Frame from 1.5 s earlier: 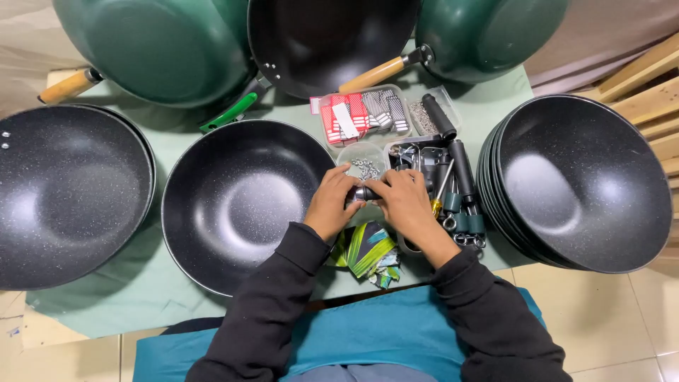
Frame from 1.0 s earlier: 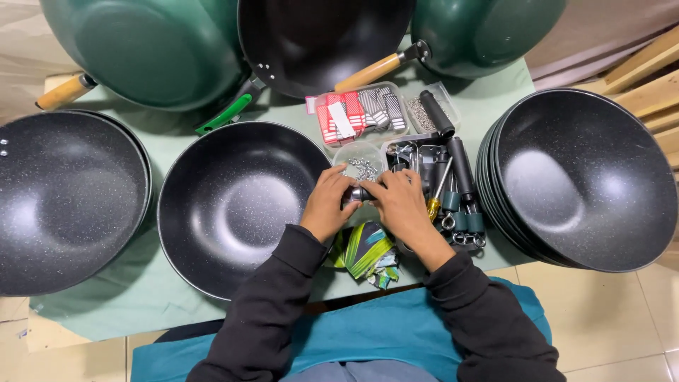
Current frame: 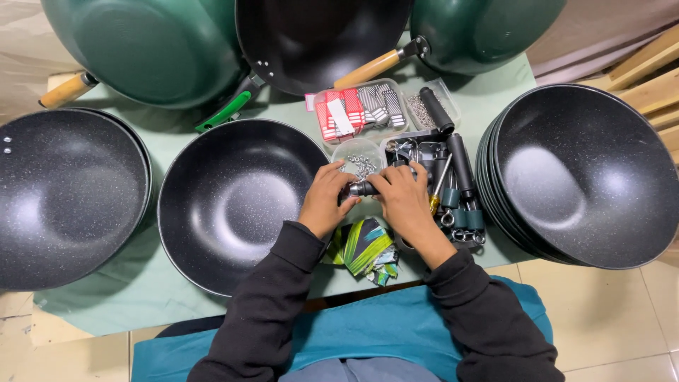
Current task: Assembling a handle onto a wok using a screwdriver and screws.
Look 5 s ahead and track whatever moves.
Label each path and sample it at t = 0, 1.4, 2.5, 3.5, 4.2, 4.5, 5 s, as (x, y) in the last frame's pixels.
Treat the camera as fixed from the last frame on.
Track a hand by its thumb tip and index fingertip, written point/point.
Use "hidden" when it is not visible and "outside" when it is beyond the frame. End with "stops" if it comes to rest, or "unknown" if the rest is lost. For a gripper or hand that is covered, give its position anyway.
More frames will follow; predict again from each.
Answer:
right hand: (375, 197)/(372, 181) (386, 196)/(386, 177) (386, 196)/(385, 177) (392, 193)/(391, 174) (387, 195)/(386, 176) (393, 192)/(392, 174) (385, 194)/(383, 177)

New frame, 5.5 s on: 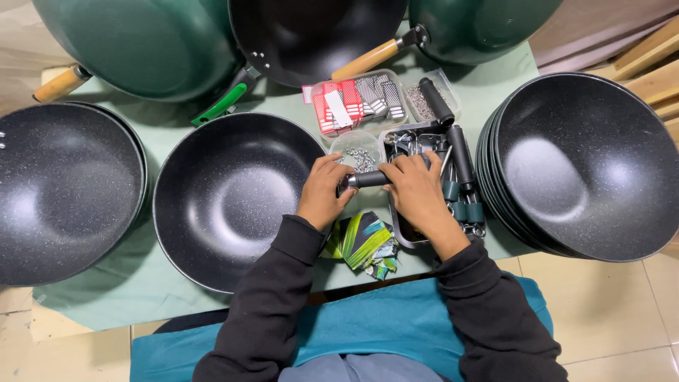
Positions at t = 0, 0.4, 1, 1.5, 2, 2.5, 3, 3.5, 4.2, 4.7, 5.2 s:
right hand: (385, 187)/(383, 169) (391, 186)/(389, 169) (390, 187)/(387, 169) (384, 186)/(382, 169) (384, 186)/(381, 169) (389, 186)/(386, 170) (383, 184)/(385, 166) (461, 138)/(455, 129) (451, 150)/(442, 144) (415, 170)/(413, 152) (416, 177)/(415, 157)

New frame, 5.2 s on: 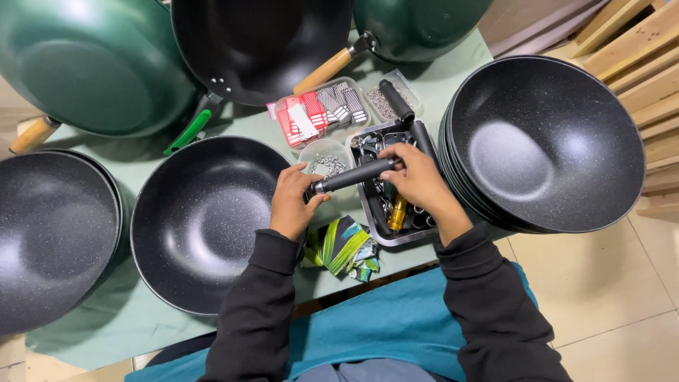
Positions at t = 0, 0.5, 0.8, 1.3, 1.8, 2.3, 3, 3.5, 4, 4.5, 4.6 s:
left hand: (327, 196)/(321, 179) (327, 196)/(319, 180) (326, 196)/(319, 180) (327, 197)/(319, 180) (328, 197)/(319, 179) (331, 196)/(324, 178) (331, 192)/(324, 175) (333, 191)/(324, 175) (335, 193)/(325, 176) (338, 197)/(323, 169) (336, 192)/(318, 164)
right hand: (384, 178)/(381, 159) (381, 180)/(378, 162) (380, 177)/(377, 160) (379, 175)/(377, 159) (382, 172)/(378, 156) (378, 173)/(373, 157) (420, 188)/(427, 181) (418, 189)/(425, 180) (425, 188)/(427, 178) (422, 198)/(432, 182) (413, 195)/(420, 171)

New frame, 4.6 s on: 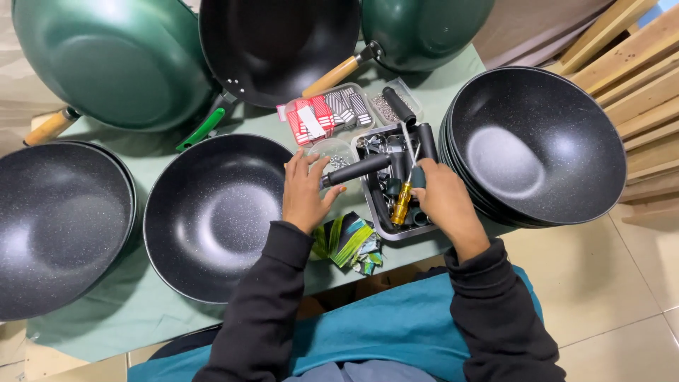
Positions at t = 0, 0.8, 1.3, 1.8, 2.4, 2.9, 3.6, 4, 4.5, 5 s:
long metal eye bolt: (410, 149) (350, 169) (363, 169) (359, 187) (354, 195) (357, 191) (333, 189) (326, 189) (319, 205) (312, 205)
dark green handle end cap: (418, 177) (352, 188) (352, 188) (393, 156) (423, 172) (389, 195) (368, 210) (365, 214) hidden hidden
left hand: (343, 187)/(327, 160) (348, 208)/(339, 184) (346, 206)/(340, 189) (334, 210)/(336, 199) (323, 215)/(327, 207) (326, 211)/(325, 199) (319, 196)/(313, 185) (316, 193)/(311, 186) (298, 193)/(305, 186) (289, 192)/(292, 179)
right hand: (415, 190)/(422, 168) (344, 202)/(353, 181) (343, 196)/(360, 177) (390, 159)/(410, 135) (424, 148)/(423, 148) (383, 168)/(378, 169) (362, 186)/(356, 183) (358, 191)/(353, 187) (342, 223)/(328, 222) (344, 226)/(322, 223)

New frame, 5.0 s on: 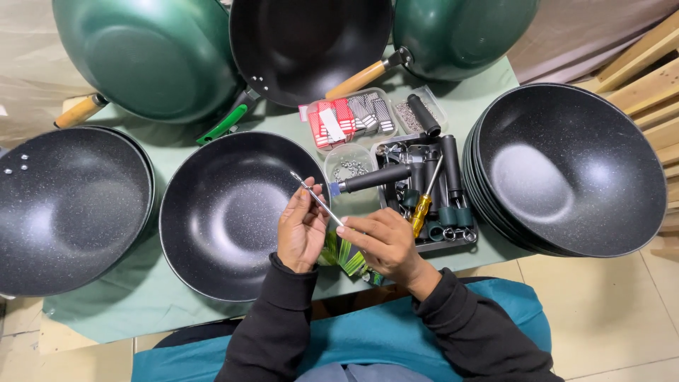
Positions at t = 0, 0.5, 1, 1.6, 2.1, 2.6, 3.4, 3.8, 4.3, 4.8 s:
long metal eye bolt: (328, 210) (337, 202) (334, 200) (360, 199) (350, 192) stops
dark green handle end cap: hidden hidden hidden hidden (423, 186) (431, 171) (414, 171) (416, 171) (415, 164) (412, 166)
left hand: (305, 193)/(310, 181) (300, 191)/(297, 180) (298, 191)/(291, 183) (330, 207)/(329, 199) (318, 202)/(325, 201) stops
right hand: (360, 236)/(338, 231) (357, 218)/(357, 212) (350, 213)/(351, 204) (391, 189)/(392, 182) (437, 168)/(426, 153) (448, 163)/(433, 157) (399, 174)/(415, 160) (400, 173)/(418, 160) (422, 162)/(416, 153) (418, 167)/(413, 155)

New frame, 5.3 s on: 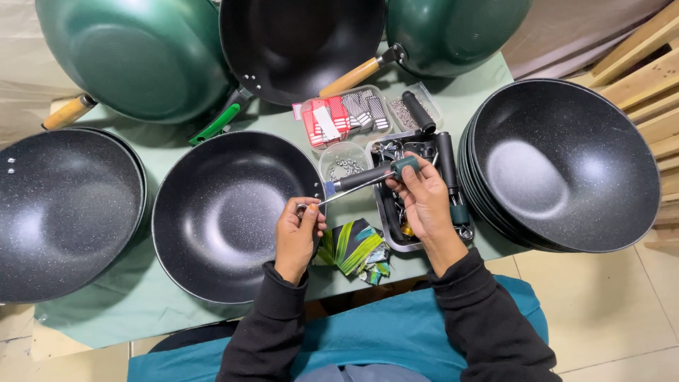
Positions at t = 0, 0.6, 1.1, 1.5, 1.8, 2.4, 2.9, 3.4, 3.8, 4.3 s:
long metal eye bolt: (349, 191) (350, 190) (354, 196) (374, 195) (374, 195) (381, 191) (358, 193) (328, 191) (332, 191) (434, 159)
dark green handle end cap: (405, 167) (402, 170) (376, 187) (358, 200) (358, 200) (357, 205) (356, 208) (346, 211) (353, 209) (471, 170)
left hand: (313, 204)/(317, 203) (312, 205)/(317, 203) (323, 206)/(327, 204) (333, 210)/(343, 200) (332, 209)/(337, 205) (347, 217)/(343, 214) (345, 227)/(344, 223) (346, 209)/(345, 205) (351, 209)/(350, 200) (338, 203)/(324, 176)
right hand: (408, 167)/(408, 155) (398, 171)/(408, 156) (374, 189)/(387, 167) (355, 205)/(364, 184) (361, 202)/(365, 185) (358, 205)/(360, 188) (350, 214)/(347, 190) (352, 225)/(342, 198) (358, 220)/(344, 198) (465, 176)/(452, 167)

